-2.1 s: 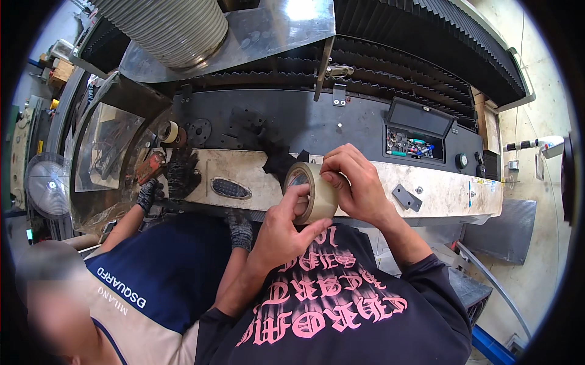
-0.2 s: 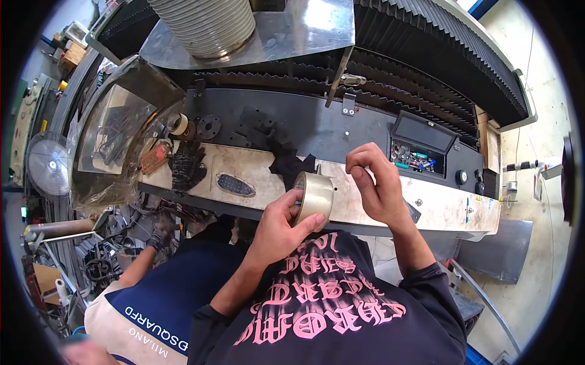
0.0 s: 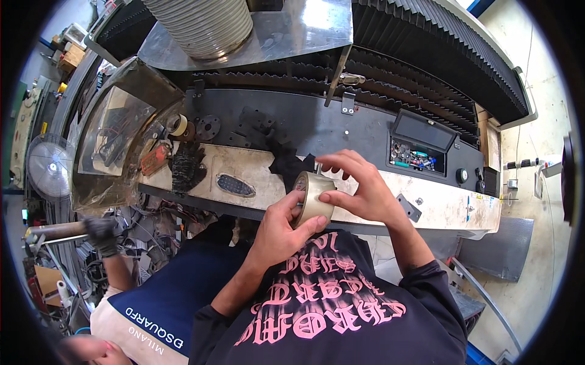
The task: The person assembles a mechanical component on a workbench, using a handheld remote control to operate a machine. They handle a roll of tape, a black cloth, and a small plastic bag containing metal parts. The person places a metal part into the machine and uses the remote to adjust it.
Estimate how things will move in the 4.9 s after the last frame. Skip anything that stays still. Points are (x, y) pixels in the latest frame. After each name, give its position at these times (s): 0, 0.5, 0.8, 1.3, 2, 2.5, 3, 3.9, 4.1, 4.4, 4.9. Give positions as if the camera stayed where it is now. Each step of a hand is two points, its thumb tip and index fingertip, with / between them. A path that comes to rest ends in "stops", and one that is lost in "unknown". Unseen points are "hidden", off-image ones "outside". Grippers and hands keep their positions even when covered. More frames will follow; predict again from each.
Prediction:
roll of clear packing tape: (314, 199) (320, 195) (317, 190) (326, 183) (302, 197) (331, 200) (333, 211) stops
strip of clear tape: hidden hidden hidden hidden (437, 109) (371, 143) (294, 170) (267, 112) (264, 77) (268, 70) (259, 57)
left hand: (320, 217)/(316, 199) (329, 214)/(322, 200) (329, 202)/(322, 190) (335, 198)/(327, 190) (314, 204)/(305, 199) (351, 215)/(349, 198) (263, 165)/(294, 157) (244, 102)/(252, 99) (249, 74)/(257, 73) (250, 69)/(259, 69) (247, 61)/(254, 60)
right hand: (327, 190)/(324, 163) (342, 188)/(345, 183) (346, 199)/(348, 194) (355, 176)/(359, 172) (445, 111)/(440, 113) (378, 151)/(378, 141) (309, 166)/(296, 162) (275, 99)/(265, 106) (272, 74)/(266, 78) (275, 65)/(271, 67) (275, 56)/(271, 56)

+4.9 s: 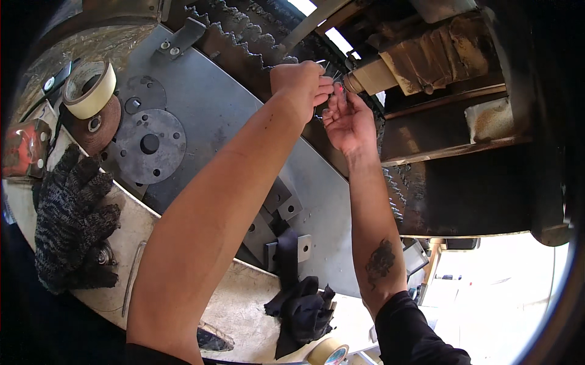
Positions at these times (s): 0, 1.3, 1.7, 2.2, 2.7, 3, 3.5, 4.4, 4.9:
strip of clear tape: (333, 77) hidden hidden hidden (347, 92) hidden hidden hidden hidden
oval white remote with dark keypad: (211, 339) (211, 339) (211, 339) (211, 339) (211, 339) (211, 339) (196, 353) hidden hidden
right hand: (350, 94)/(343, 89) (385, 104)/(362, 99) (383, 100)/(361, 105) (385, 105)/(362, 106) (370, 101)/(347, 102) (345, 119)/(326, 124) outside/(203, 334) unknown

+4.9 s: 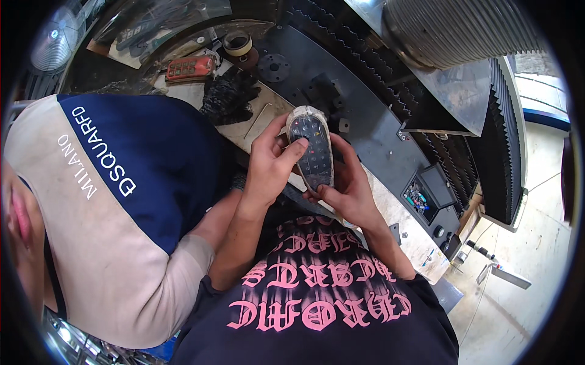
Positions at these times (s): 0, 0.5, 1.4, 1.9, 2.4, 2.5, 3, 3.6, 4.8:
strip of clear tape: hidden hidden hidden hidden (369, 55) (370, 55) (372, 55) (371, 58) (482, 213)
oval white remote with dark keypad: (311, 150) (313, 157) (296, 149) (290, 142) stops
left hand: (306, 140)/(298, 114) (305, 136)/(300, 121) (298, 142)/(290, 134) (351, 73)/(351, 79) (359, 49)/(363, 51) (360, 47)/(362, 47) (360, 44)/(361, 43) (356, 48)/(358, 48) (474, 216)/(462, 208)
right hand: (321, 190)/(328, 136) (323, 196)/(328, 144) (356, 107)/(348, 102) (381, 59)/(373, 55) (383, 60)/(378, 60) (385, 60)/(380, 59) (385, 58)/(379, 58) (379, 62)/(373, 62) (495, 230)/(492, 223)

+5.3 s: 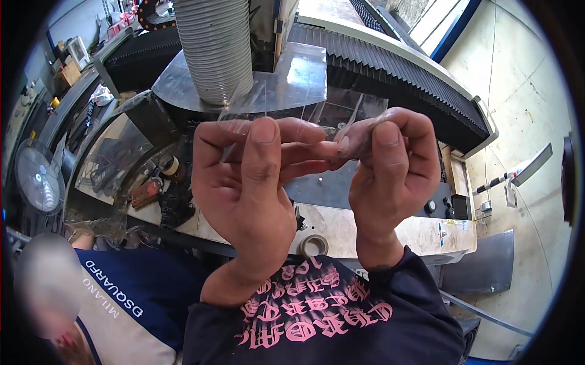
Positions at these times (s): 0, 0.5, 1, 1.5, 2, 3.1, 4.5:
strip of clear tape: (306, 114) (297, 84) (307, 128) (320, 148) (283, 170) (144, 196) (171, 179)
left hand: (246, 127)/(260, 122) (221, 100)/(262, 93) (282, 141)/(301, 131) (323, 172)/(321, 156) (284, 178)/(285, 178) (151, 198)/(152, 199) (171, 181)/(175, 179)
right hand: (390, 126)/(382, 118) (387, 98)/(374, 85) (364, 125)/(356, 121) (366, 144)/(364, 140) (334, 156)/(327, 158) (231, 193)/(232, 190) (258, 110)/(256, 111)

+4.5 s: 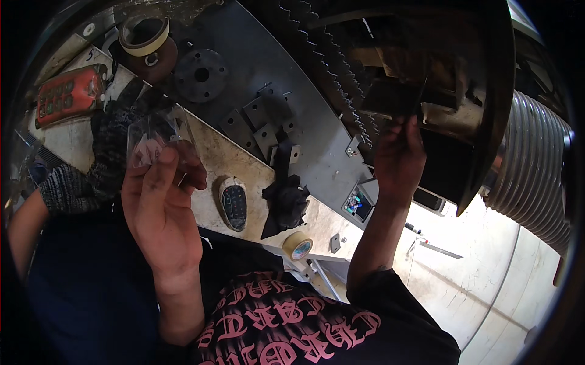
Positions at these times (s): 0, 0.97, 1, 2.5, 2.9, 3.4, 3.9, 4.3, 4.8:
strip of clear tape: (154, 139) (157, 143) (157, 143) (154, 144) (168, 137) (282, 100) (327, 59) (344, 46) (348, 47)
long metal hex key: (420, 97) hidden hidden hidden (262, 174) (257, 192) stops
left hand: (157, 154)/(166, 142) (156, 158)/(165, 151) (157, 156)/(166, 153) (158, 156)/(162, 151) (185, 146)/(188, 143) (285, 107)/(280, 105) (322, 53)/(320, 54) (331, 33)/(333, 36) (340, 33)/(337, 34)
right hand: (417, 122)/(412, 118) (427, 112)/(417, 101) (426, 111)/(417, 101) (425, 109)/(415, 103) (278, 196)/(278, 198) (319, 106)/(290, 97) (342, 74)/(337, 70) (355, 61)/(350, 57) (360, 61)/(354, 55)

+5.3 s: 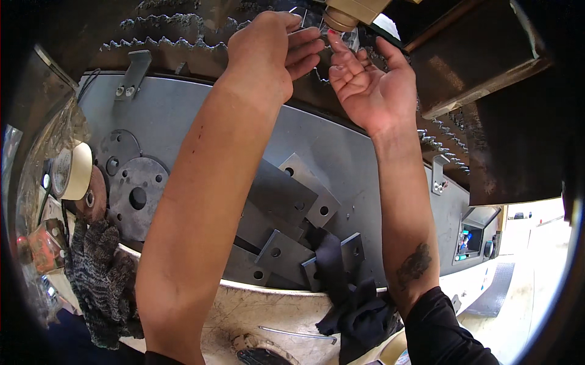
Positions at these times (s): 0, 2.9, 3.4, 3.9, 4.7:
oval white remote with dark keypad: (262, 354) (293, 349) (265, 345) (259, 338) (260, 347)
right hand: (379, 42)/(366, 54) outside/(295, 354) outside/(303, 343) outside/(251, 340) outside/(250, 341)

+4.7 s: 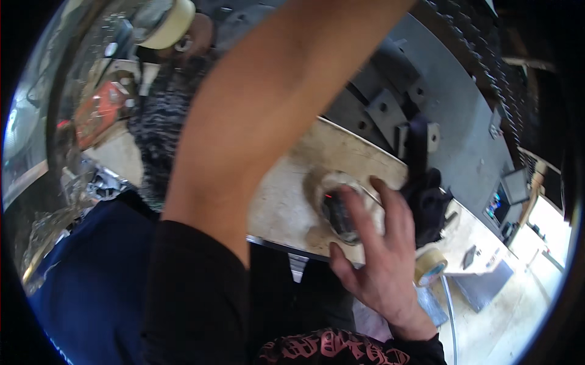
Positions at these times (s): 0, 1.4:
dark grey knit work gloves: (163, 128) (293, 157)
right hand: (341, 252)/(348, 191) (268, 229)/(265, 196)

